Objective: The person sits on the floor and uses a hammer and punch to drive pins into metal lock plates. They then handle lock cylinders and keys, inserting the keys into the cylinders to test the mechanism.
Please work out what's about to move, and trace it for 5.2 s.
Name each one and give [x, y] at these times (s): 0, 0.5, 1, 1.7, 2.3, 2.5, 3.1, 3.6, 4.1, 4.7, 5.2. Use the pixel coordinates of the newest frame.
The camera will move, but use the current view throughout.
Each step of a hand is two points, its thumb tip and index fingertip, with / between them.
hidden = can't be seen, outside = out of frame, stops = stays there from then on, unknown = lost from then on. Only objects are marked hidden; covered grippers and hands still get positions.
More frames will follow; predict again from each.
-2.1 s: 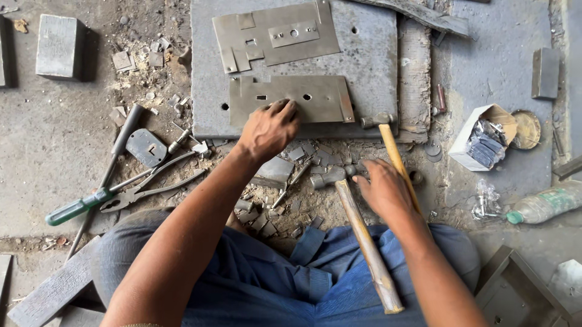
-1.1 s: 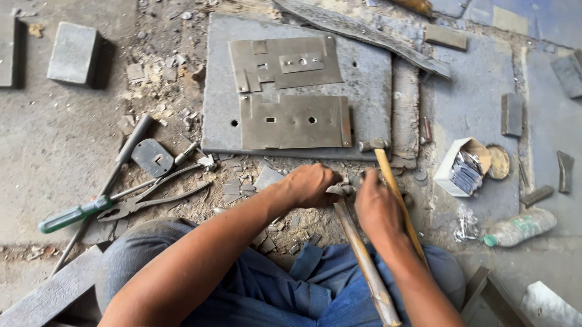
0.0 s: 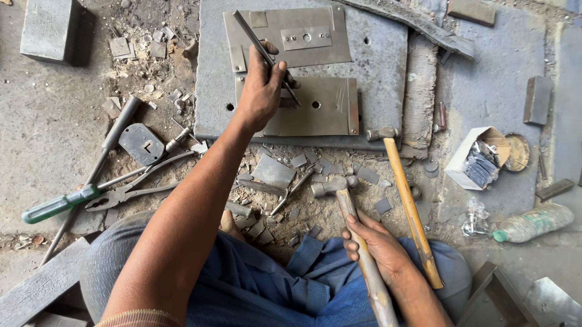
metal lock plate with a rusty patch on one side: [298, 106] [298, 106] [298, 106] [298, 106] [298, 106] [298, 106] [298, 106] [298, 106] [288, 101] [274, 105] [284, 109]
ball-peen hammer with worn grey-brown handle: [362, 250] [504, 162] outside [427, 140] [462, 134] [473, 117] [379, 217] [360, 250] stops
long pointed steel punch: [266, 57] [337, 88] [337, 93] [334, 98] [334, 88] [334, 87] [331, 79] [322, 36] [257, 17] [278, 57] [287, 56]
left hand: [283, 62]/[277, 49] [336, 100]/[328, 96] [334, 105]/[328, 99] [336, 102]/[338, 95] [334, 98]/[331, 95] [335, 98]/[329, 95] [332, 90]/[332, 83] [318, 60]/[325, 52] [270, 13]/outside [294, 61]/[288, 43] [303, 65]/[299, 51]
right hand: [351, 219]/[341, 209] [459, 191]/[530, 127] [477, 151]/[525, 89] [410, 155]/[433, 85] [427, 141]/[486, 59] [460, 125]/[549, 35] [360, 207]/[379, 159] [362, 165]/[373, 151] [335, 107]/[340, 101] [324, 109]/[325, 101] [353, 225]/[353, 207]

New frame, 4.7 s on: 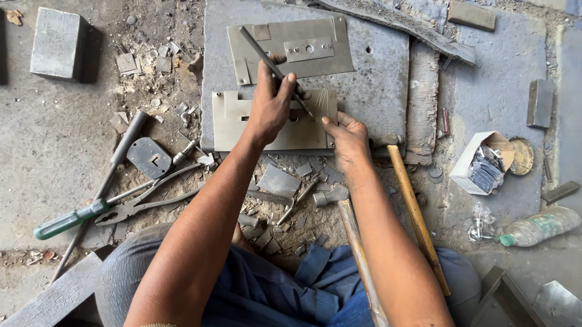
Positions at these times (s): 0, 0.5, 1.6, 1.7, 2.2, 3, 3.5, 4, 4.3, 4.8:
metal lock plate with a rusty patch on one side: [275, 119] [283, 123] [283, 123] [283, 123] [283, 123] [283, 123] [283, 123] [259, 115] [262, 105] [282, 101]
ball-peen hammer with worn grey-brown handle: [361, 257] [365, 260] outside outside [563, 167] [474, 196] [417, 235] [366, 277] [374, 283] [374, 283]
long pointed steel punch: [276, 72] [286, 70] [340, 106] [341, 104] [337, 109] [335, 105] [336, 105] [307, 63] [302, 33] hidden
thick steel nut: hidden hidden hidden hidden hidden hidden hidden hidden [311, 119] [340, 131]
left hand: [293, 75]/[286, 58] [302, 79]/[297, 65] [338, 115]/[334, 113] [339, 116]/[334, 114] [337, 119]/[331, 117] [338, 114]/[333, 110] [340, 115]/[344, 96] [314, 76]/[316, 70] [296, 63]/[289, 69] [301, 104]/[297, 92]
right hand: [323, 120]/[323, 112] [355, 234]/[354, 216] [545, 186]/[556, 174] [502, 186]/[515, 179] [430, 178]/[455, 115] [431, 176]/[456, 108] [397, 217]/[413, 169] [346, 230]/[353, 217] [314, 143]/[333, 119] [323, 127]/[330, 107]

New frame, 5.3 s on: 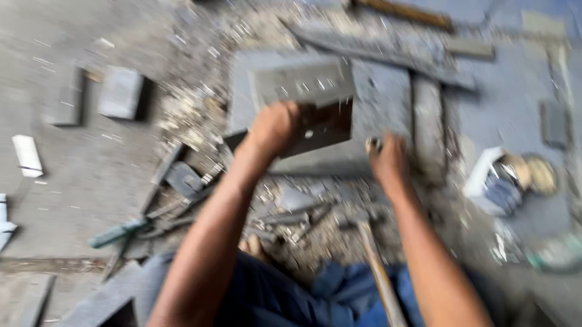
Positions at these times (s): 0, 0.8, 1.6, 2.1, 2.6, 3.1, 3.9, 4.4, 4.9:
metal lock plate with a rusty patch on one side: [296, 130] [303, 127] [305, 129] [305, 129] [296, 133] [297, 163] [300, 169] stops
long pointed steel punch: hidden [279, 197] [279, 197] [279, 197] [276, 206] [359, 171] [361, 158] [346, 130] [312, 179]
small hammer with yellow wooden handle: [413, 215] [410, 204] [419, 209] [425, 209] [418, 220] stops
left hand: [301, 119]/[306, 115] [262, 135]/[260, 138] [274, 177]/[272, 178] [290, 168]/[276, 164] [301, 162]/[279, 105] [294, 191]/[295, 132] [296, 196]/[298, 138] stops
right hand: [370, 145]/[384, 133] [382, 196]/[405, 172] [387, 197]/[403, 173] [402, 201]/[413, 179] [308, 201]/[307, 188] [379, 168]/[380, 157] [378, 150]/[383, 144] [335, 123]/[332, 129] [319, 172]/[312, 175]

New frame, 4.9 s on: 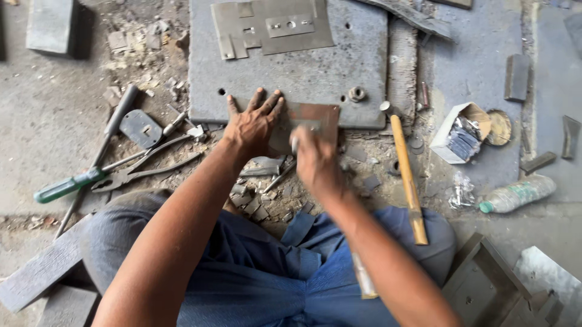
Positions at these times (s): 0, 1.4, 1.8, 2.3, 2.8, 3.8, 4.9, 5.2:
long pointed steel punch: [296, 141] [355, 143] [319, 119] [292, 149] [298, 101] [322, 133] [309, 105] [280, 134]
left hand: [282, 160]/[281, 98] [279, 156]/[283, 93] [280, 160]/[282, 95] [286, 157]/[282, 97] [284, 162]/[287, 97] [281, 160]/[287, 96] [276, 163]/[283, 98] [268, 145]/[283, 91]
right hand: [303, 133]/[296, 137] [359, 149]/[354, 142] [313, 114]/[315, 115] [297, 151]/[293, 149] [289, 95]/[291, 98] [314, 118]/[313, 123] [302, 93]/[304, 103] [272, 145]/[270, 142]

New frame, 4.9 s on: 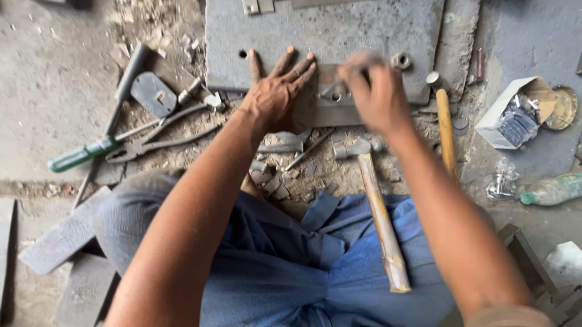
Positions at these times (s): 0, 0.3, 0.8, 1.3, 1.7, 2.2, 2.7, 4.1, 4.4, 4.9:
metal lock plate with a rusty patch on one side: [318, 95] [319, 89] [311, 70] [313, 54] [313, 55] [307, 52] [308, 48] [308, 42] [321, 30] [297, 44]
ball-peen hammer with worn grey-brown handle: [381, 216] [381, 216] [381, 216] [379, 218] [374, 116] [341, 105] [334, 103] [348, 193] [348, 140] [360, 183]
long pointed steel punch: [346, 77] [308, 109] [361, 132] [390, 119] stops
left hand: [300, 139]/[313, 65] [293, 119]/[314, 58] [293, 109]/[303, 34] [307, 87]/[306, 13] [304, 73]/[305, 13] [303, 84]/[300, 12] [302, 80]/[298, 9] [291, 68]/[284, 23] [288, 57]/[280, 16] [286, 73]/[274, 15]
right hand: [339, 63]/[340, 75] [299, 121]/[296, 118] [371, 138]/[372, 130] [357, 189]/[366, 165] [354, 97]/[388, 55] [328, 95]/[348, 55] [317, 93]/[334, 50] [329, 153]/[337, 147] [328, 137]/[343, 125] [336, 135]/[335, 121]

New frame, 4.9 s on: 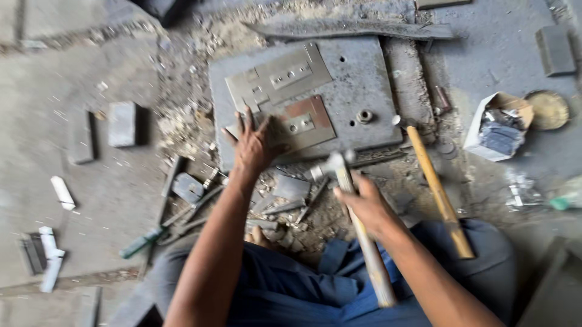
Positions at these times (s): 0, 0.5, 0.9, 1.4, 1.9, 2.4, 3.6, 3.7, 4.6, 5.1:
metal lock plate with a rusty patch on one side: [291, 128] [279, 129] [285, 134] [273, 131] [278, 132] stops
ball-peen hammer with worn grey-brown handle: [361, 227] [317, 141] [300, 153] [326, 171] [332, 172] stops
left hand: [289, 151]/[269, 116] [281, 148]/[263, 112] [279, 147]/[263, 111] [271, 140]/[248, 103] [227, 82]/[217, 118] [240, 84]/[209, 70] [184, 119]/[221, 103] [187, 121]/[221, 107] [142, 113]/[194, 66] [151, 111]/[199, 72]
right hand: [334, 189]/[333, 177] [307, 131]/[311, 103] [290, 142]/[293, 117] [305, 141]/[324, 118] [278, 69]/[301, 95] [285, 95]/[321, 38] [374, 88]/[346, 87] [372, 95]/[348, 97] [410, 78]/[352, 53] [406, 80]/[354, 56]

